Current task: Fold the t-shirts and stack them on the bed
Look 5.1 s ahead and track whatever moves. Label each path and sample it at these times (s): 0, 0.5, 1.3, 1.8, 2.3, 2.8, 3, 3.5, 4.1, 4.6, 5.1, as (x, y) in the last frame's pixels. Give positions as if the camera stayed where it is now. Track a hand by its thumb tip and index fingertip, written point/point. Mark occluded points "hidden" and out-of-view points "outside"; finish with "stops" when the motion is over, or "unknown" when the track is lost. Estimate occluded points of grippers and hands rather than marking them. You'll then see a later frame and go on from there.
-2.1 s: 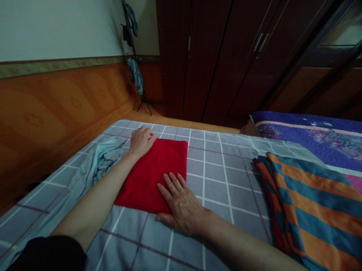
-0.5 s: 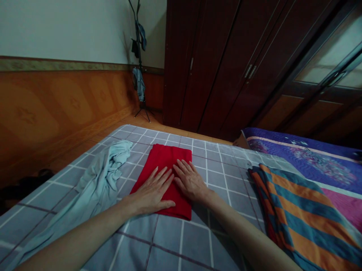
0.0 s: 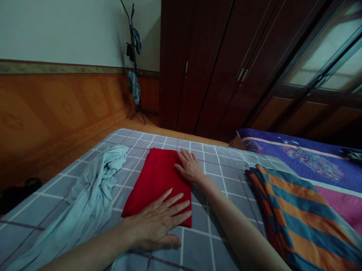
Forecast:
red t-shirt: (162, 181) (162, 181) (162, 181) (162, 181) (162, 181) (162, 181) (163, 185) (175, 200) (210, 240) (232, 246) (312, 259)
left hand: (181, 243)/(192, 211) (182, 257)/(195, 221) (178, 213)/(183, 195) (169, 199)/(170, 177) (166, 193)/(169, 175) (149, 171)/(147, 159) (146, 169)/(143, 158) (152, 173)/(148, 162) (173, 187)/(171, 173) (189, 189)/(186, 186) (224, 182)/(214, 179)
right hand: (174, 166)/(176, 154) (177, 162)/(181, 152) (160, 159)/(163, 149) (174, 162)/(180, 151) (182, 241)/(175, 212) (198, 209)/(197, 197) (191, 206)/(192, 198) (200, 218)/(202, 228) outside outside/(245, 243) outside/(302, 237)

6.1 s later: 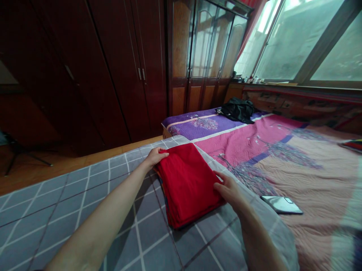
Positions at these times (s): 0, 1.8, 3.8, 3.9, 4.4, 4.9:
red t-shirt: (188, 181) (175, 163) stops
left hand: (168, 155)/(166, 152) outside outside outside outside outside
right hand: (213, 186)/(208, 172) (111, 250)/(108, 215) (110, 188)/(116, 185) (104, 195)/(110, 191) (94, 203)/(97, 200) (111, 184)/(119, 179)

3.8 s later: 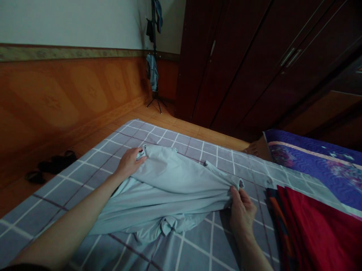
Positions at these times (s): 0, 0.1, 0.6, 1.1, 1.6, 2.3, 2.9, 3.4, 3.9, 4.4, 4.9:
light blue t-shirt: (170, 190) (169, 190) (170, 199) (167, 193) (165, 186) (172, 188) (178, 180) (175, 174) (191, 170) (184, 166) (177, 185)
left hand: (146, 157)/(144, 152) (147, 158)/(146, 155) (162, 180)/(164, 179) (142, 138)/(140, 133) (142, 211)/(149, 197) (144, 230)/(153, 213) (144, 188)/(144, 167) (138, 189)/(142, 187) (153, 119)/(150, 118) (146, 191)/(153, 177) (133, 149)/(133, 149)
right hand: (231, 187)/(229, 184) (225, 189)/(225, 186) (218, 190)/(217, 187) (236, 187)/(238, 183) (184, 215)/(180, 212) (228, 185)/(224, 184) (227, 185)/(223, 185) (203, 199)/(203, 192) (265, 173)/(259, 167) (213, 201)/(213, 188) (250, 169)/(248, 165)

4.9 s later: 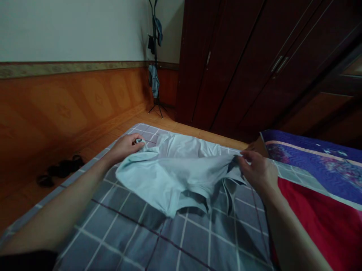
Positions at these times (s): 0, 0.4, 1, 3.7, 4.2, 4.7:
light blue t-shirt: (181, 173) (187, 179) (189, 174) (200, 201) (191, 197) (185, 195)
left hand: (145, 144)/(144, 145) (158, 210)/(166, 196) (148, 174)/(149, 176) (126, 193)/(125, 201) unknown
right hand: (240, 158)/(239, 156) (228, 206)/(217, 195) (247, 200)/(237, 192) outside/(281, 259) unknown

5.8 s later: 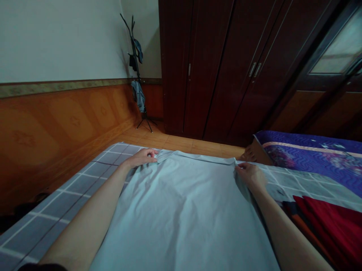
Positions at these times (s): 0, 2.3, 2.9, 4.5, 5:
light blue t-shirt: (184, 215) (183, 212) (183, 209) (187, 235) outside
right hand: (236, 165)/(237, 167) (241, 164)/(240, 164) (232, 160)/(232, 158) (225, 164)/(234, 157) unknown

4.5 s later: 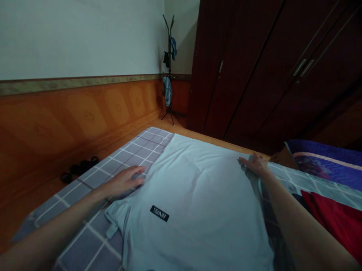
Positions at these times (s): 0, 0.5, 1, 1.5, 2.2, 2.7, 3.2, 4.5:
light blue t-shirt: (198, 203) (208, 220) (199, 230) (198, 230) (197, 223) (188, 205) (185, 185) (189, 175)
left hand: (145, 178)/(148, 169) (121, 211)/(118, 210) (89, 210)/(99, 205) (100, 217)/(116, 202) (136, 183)/(137, 185) (149, 177)/(144, 181) (148, 178)/(148, 177) (143, 176)/(141, 178)
right hand: (241, 157)/(252, 153) outside/(128, 260) outside outside outside (181, 170)/(182, 163) (194, 140)/(194, 140) (176, 132)/(176, 133)

